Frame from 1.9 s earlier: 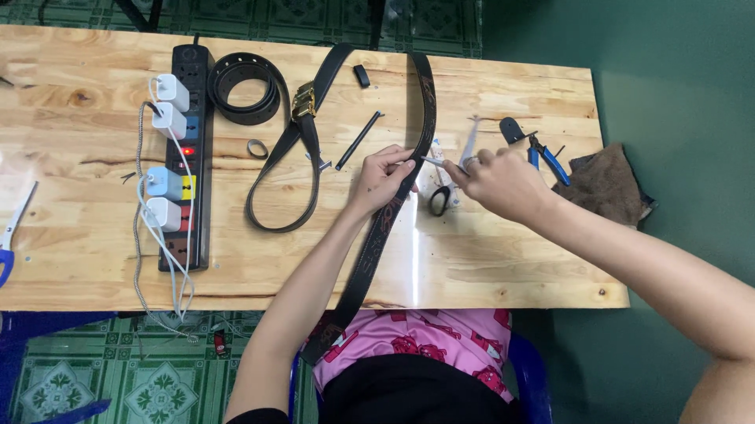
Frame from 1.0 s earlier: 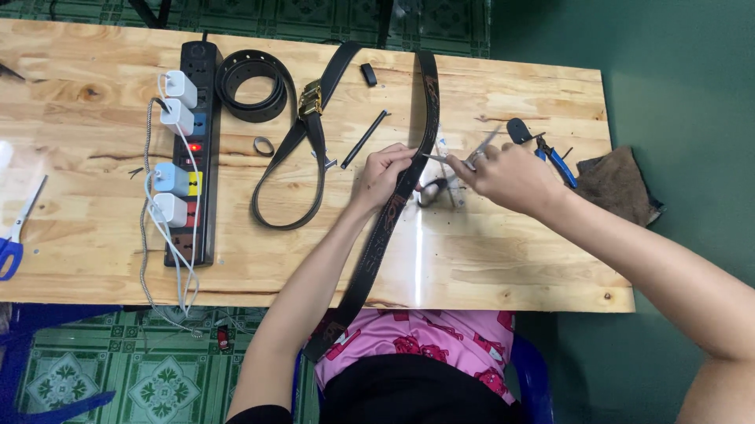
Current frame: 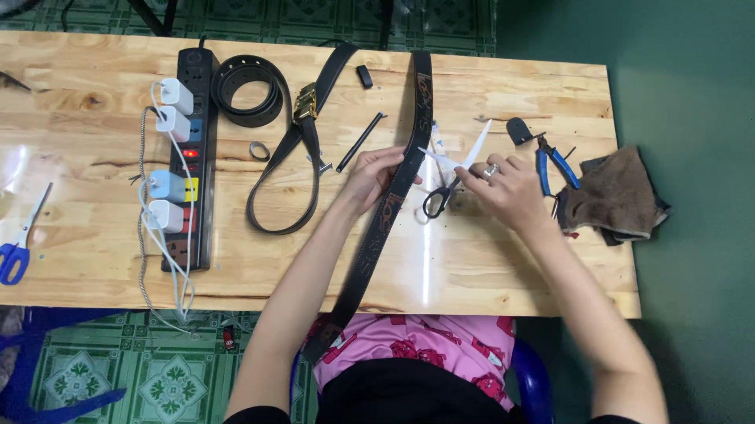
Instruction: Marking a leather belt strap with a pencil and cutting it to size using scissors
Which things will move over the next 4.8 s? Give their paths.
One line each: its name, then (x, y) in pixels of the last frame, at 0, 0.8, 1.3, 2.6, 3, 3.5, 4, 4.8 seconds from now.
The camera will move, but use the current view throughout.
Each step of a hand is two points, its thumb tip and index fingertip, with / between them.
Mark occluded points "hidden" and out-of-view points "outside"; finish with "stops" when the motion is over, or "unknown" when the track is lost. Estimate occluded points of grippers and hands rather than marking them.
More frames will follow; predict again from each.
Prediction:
black leather belt strap with red lettering: (393, 200) (415, 190) (422, 175) (420, 173) (412, 185) (418, 190) (410, 190) (408, 188)
black-handled scissors: (460, 171) (481, 179) (478, 181) (486, 177) (491, 175) (476, 187) (477, 186) (468, 187)
left hand: (407, 160)/(415, 148) (417, 166)/(419, 153) (412, 164)/(442, 163) (413, 162)/(439, 155) (427, 172)/(421, 139) (425, 180)/(434, 142) (420, 169)/(425, 154) (423, 157)/(425, 145)
right hand: (461, 179)/(462, 175) (483, 182)/(480, 176) (476, 182)/(476, 177) (486, 180)/(484, 174) (492, 177)/(489, 172) (480, 188)/(477, 187) (481, 188)/(479, 187) (472, 187)/(473, 188)

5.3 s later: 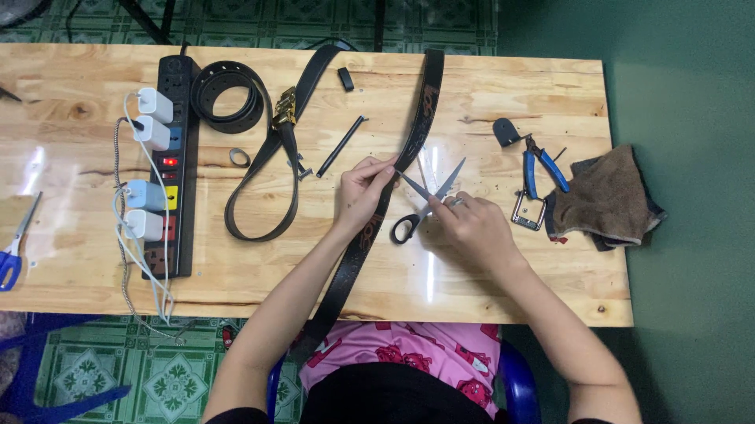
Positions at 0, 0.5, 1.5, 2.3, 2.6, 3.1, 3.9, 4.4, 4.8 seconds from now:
black leather belt strap with red lettering: (383, 200) (367, 209) (358, 215) (364, 209) stops
black-handled scissors: (432, 201) (419, 189) (414, 181) stops
left hand: (395, 167)/(396, 153) (379, 171)/(374, 152) (365, 163)/(366, 149) (378, 165)/(377, 149) (378, 166)/(377, 152) stops
right hand: (442, 207)/(434, 203) (420, 198)/(417, 188) (416, 186)/(411, 178) (418, 189)/(412, 177) (439, 195)/(436, 197) (422, 184)/(418, 179) (418, 182)/(414, 189) (418, 190)/(417, 184) (438, 185)/(427, 182)

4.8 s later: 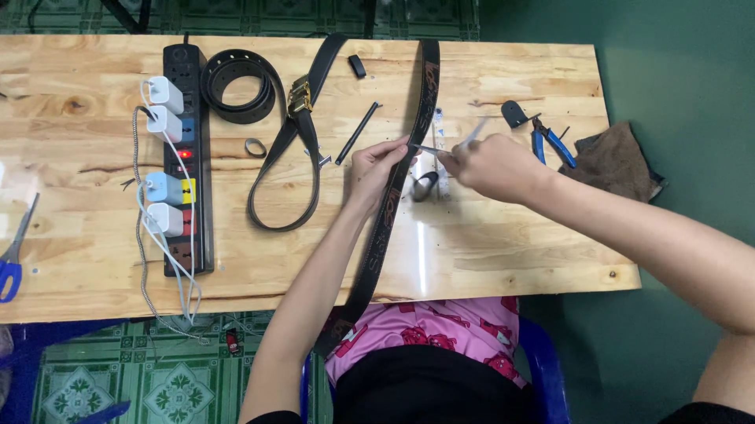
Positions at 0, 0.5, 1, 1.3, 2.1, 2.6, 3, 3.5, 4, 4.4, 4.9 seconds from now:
black-handled scissors: (447, 157) (454, 156) (451, 159) (450, 153) (450, 154) (455, 156) (455, 156) (461, 152) (467, 156) (463, 170) (461, 163)
left hand: (410, 145)/(408, 135) (414, 147)/(410, 134) (413, 150)/(411, 137) (414, 150)/(412, 136) (411, 151)/(410, 138) (410, 149)/(408, 136) (411, 150)/(409, 139) (412, 147)/(419, 143) (418, 150)/(426, 152) (414, 142)/(427, 144) (418, 149)/(426, 152)
right hand: (468, 161)/(455, 159) (453, 153)/(446, 156) (459, 169)/(454, 161) (455, 164)/(449, 154) (458, 157)/(454, 157) (456, 157)/(447, 159) (466, 156)/(454, 154) (475, 147)/(479, 150) (487, 152)/(485, 156) (492, 175)/(487, 182) (489, 166)/(491, 174)

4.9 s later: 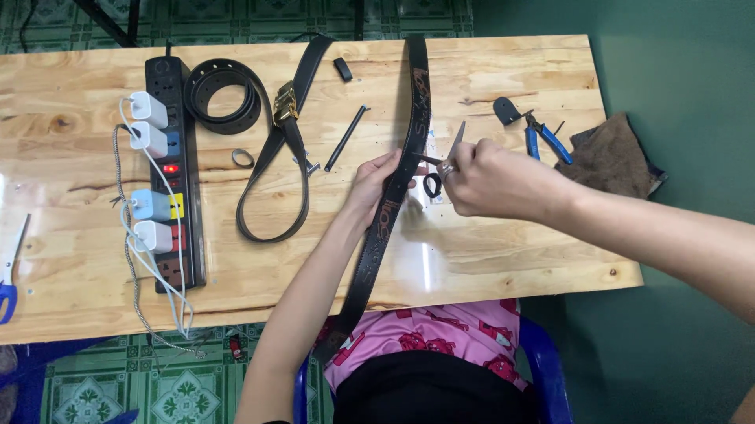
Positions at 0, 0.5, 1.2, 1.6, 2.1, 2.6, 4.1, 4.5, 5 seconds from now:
black-handled scissors: (447, 166) (446, 162) (453, 167) (454, 163) (454, 166) (449, 174) (459, 172) (458, 171) (448, 182)
left hand: (404, 152)/(413, 155) (401, 153)/(407, 154) (414, 162)/(419, 165) (415, 161)/(419, 161) (412, 160)/(417, 161) (410, 158)/(413, 158) (414, 170)/(414, 166) stops
right hand: (476, 169)/(479, 177) (466, 167)/(456, 168) (478, 161)/(481, 171) (463, 166)/(456, 168) (470, 166)/(467, 169) (456, 180)/(455, 181) (469, 169)/(461, 175) (467, 173)/(457, 168) (461, 186)/(472, 190)

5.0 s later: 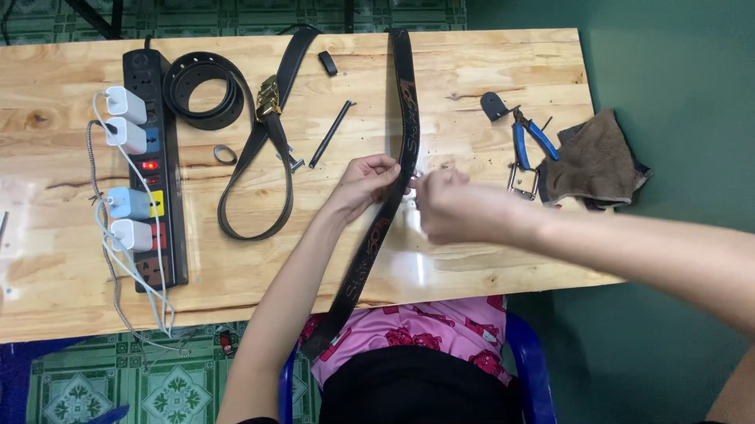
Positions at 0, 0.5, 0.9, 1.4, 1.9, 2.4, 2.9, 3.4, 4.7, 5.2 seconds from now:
black leather belt strap with red lettering: (392, 200) (391, 202) (390, 200) (395, 198) (376, 194) (386, 189) (386, 190) (382, 193) (381, 199) (383, 200)
black-handled scissors: (432, 180) (435, 177) (447, 181) (455, 190) (441, 161) (454, 169) (455, 172) (414, 164) (417, 181) (426, 174)
left hand: (399, 165)/(400, 164) (400, 169)/(400, 165) (402, 168)/(403, 164) (409, 170)/(408, 165) (385, 155)/(384, 151) (396, 154)/(398, 152) (395, 160)/(397, 158) (389, 161)/(392, 159) (394, 162)/(396, 158) (396, 163)/(399, 159)
right hand: (445, 184)/(456, 188) (443, 175)/(443, 177) (456, 182)/(450, 181) (468, 211)/(463, 180) (455, 165)/(454, 161) (505, 165)/(508, 168) (496, 166)/(499, 170) (446, 163)/(439, 128) (444, 214)/(452, 192) (465, 151)/(450, 123)

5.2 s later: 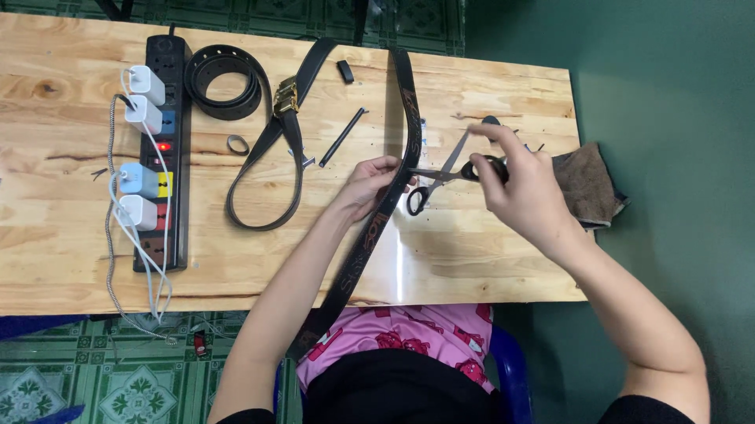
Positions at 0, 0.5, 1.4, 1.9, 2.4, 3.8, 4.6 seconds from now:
black-handled scissors: (442, 177) (449, 176) (442, 178) (446, 176) (439, 179) (444, 179) (460, 196)
left hand: (406, 169)/(408, 166) (409, 169)/(410, 168) (411, 168)/(412, 167) (411, 166)/(411, 167) (409, 167)/(410, 166) (409, 169)/(408, 167) (421, 183)/(419, 172)
right hand: (479, 159)/(469, 133) (487, 174)/(480, 164) (480, 191)/(478, 200) (479, 213)/(462, 167) (470, 191)/(462, 192) (461, 195)/(458, 177) (480, 211)/(466, 186)

